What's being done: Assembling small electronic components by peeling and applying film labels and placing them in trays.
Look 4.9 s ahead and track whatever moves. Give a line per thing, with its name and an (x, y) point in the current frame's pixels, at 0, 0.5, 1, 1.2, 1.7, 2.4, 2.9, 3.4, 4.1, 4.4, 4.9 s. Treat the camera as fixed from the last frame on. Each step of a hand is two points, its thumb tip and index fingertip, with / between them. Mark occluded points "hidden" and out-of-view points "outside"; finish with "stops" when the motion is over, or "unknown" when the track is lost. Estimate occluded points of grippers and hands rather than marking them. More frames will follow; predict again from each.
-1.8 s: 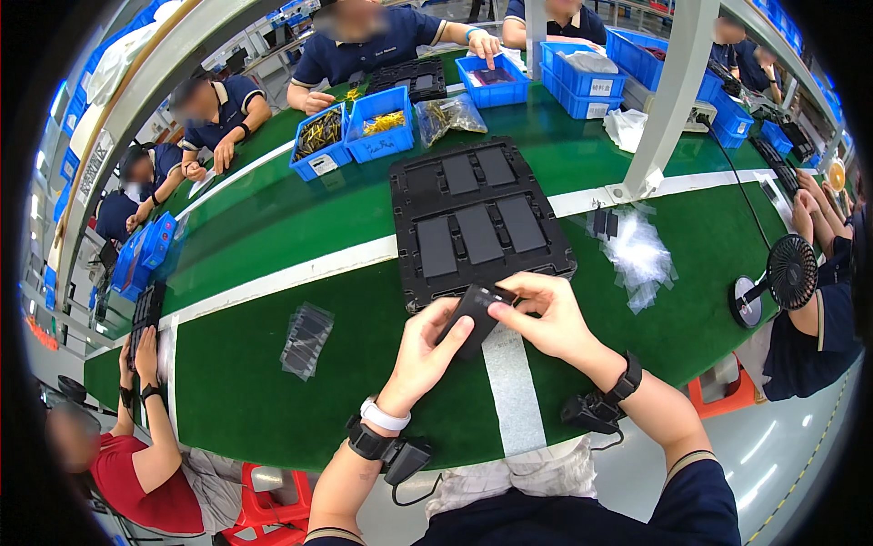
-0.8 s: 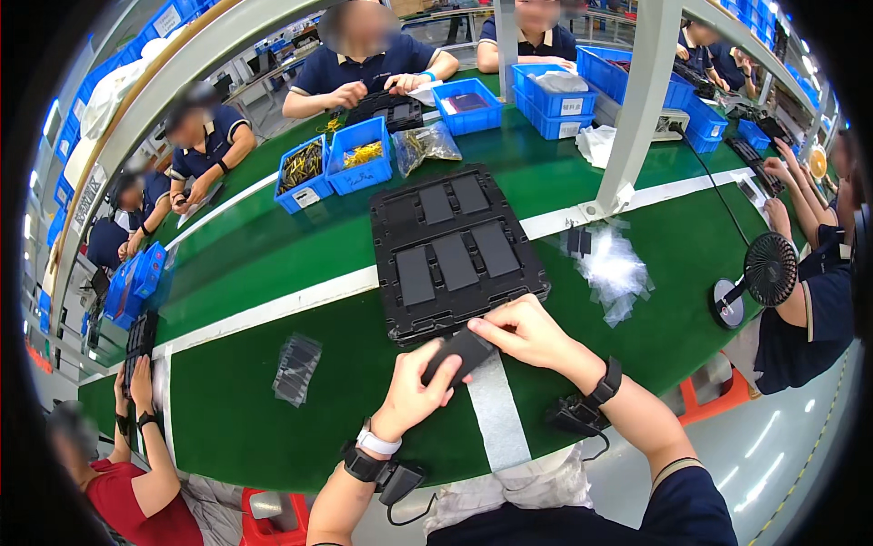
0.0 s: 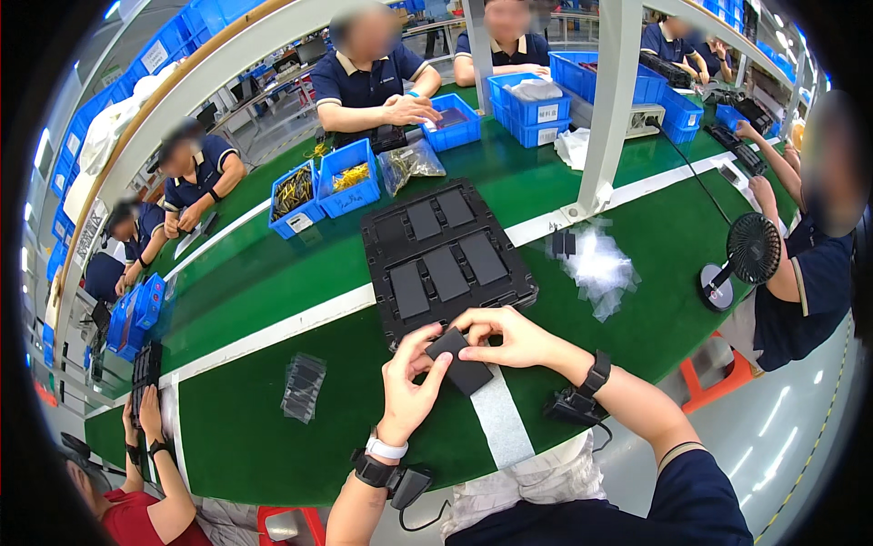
dark rectangular panel: (460, 360) (442, 263) (385, 231) stops
film sheet with black labels: (563, 244) (563, 244) (563, 244) (563, 244) (563, 244) (582, 242) (467, 357) (482, 390) (491, 404) (479, 393) (475, 396)
left hand: (443, 356)/(434, 326) (436, 343)/(426, 321) (452, 347)/(450, 335) (457, 346)/(456, 336) (449, 342)/(449, 338) (473, 364)/(473, 358) (467, 364)/(470, 344) (489, 392)/(492, 386) (488, 408)/(486, 397) (480, 386)/(467, 361) (471, 382)/(468, 373)
right hand: (460, 355)/(458, 338) (458, 266)/(444, 245) (414, 279)/(411, 244) (404, 271)/(407, 231) (394, 271)/(412, 240) (579, 253)/(576, 228) (479, 395)/(475, 366) (497, 391)/(504, 384) (529, 390)/(535, 384) (776, 324)/(791, 318) (618, 269)/(622, 253)

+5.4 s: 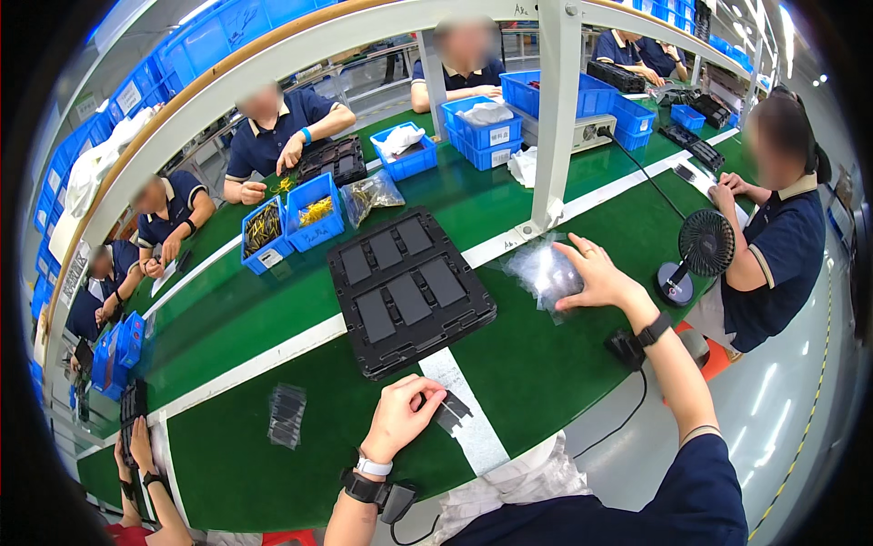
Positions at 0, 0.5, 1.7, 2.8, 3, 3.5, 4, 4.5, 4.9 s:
left hand: (441, 395)/(441, 389) (421, 385)/(419, 372) unknown
right hand: (560, 304)/(558, 244) (567, 203)/(529, 159) (586, 195)/(541, 181) (612, 187)/(542, 178) (616, 186)/(545, 177) (605, 184)/(542, 180) (570, 199)/(590, 180) (547, 208)/(572, 178) (546, 210)/(572, 176)

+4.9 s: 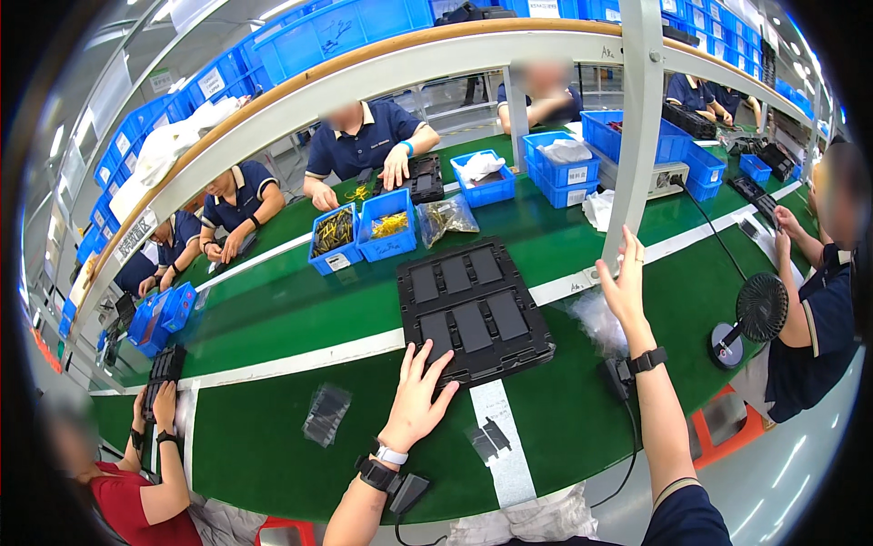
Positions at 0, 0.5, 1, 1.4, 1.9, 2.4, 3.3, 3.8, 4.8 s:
right hand: (614, 255)/(643, 223) (619, 253)/(655, 220) (615, 259)/(652, 223) (626, 257)/(655, 241) (625, 255)/(650, 241) (623, 256)/(646, 241) (626, 259)/(645, 243) (634, 255)/(648, 240) (626, 258)/(627, 245)

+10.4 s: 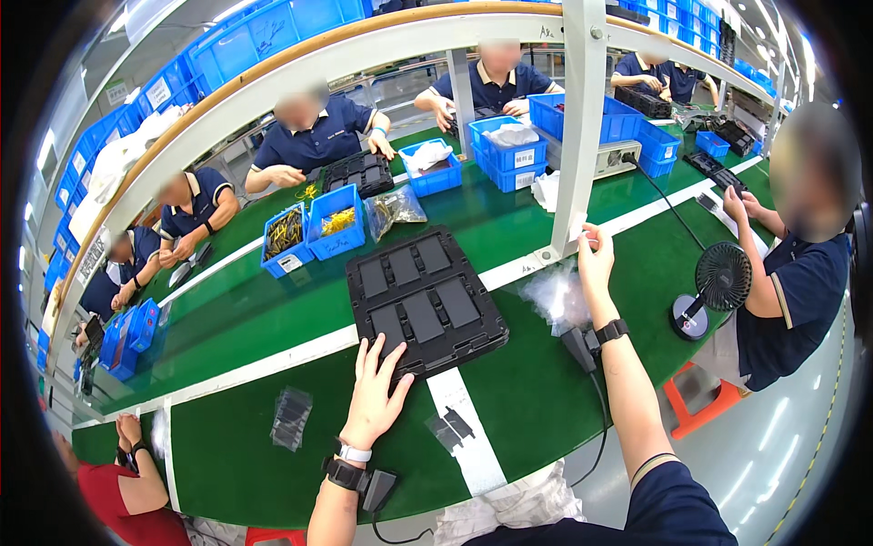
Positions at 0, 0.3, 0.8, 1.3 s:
left hand: (411, 379)/(402, 347) (411, 379)/(403, 346) (394, 363)/(377, 341) (382, 358)/(383, 372)
right hand: (578, 237)/(583, 227) (579, 233)/(582, 227) (551, 243)/(554, 245) (486, 306)/(512, 321)

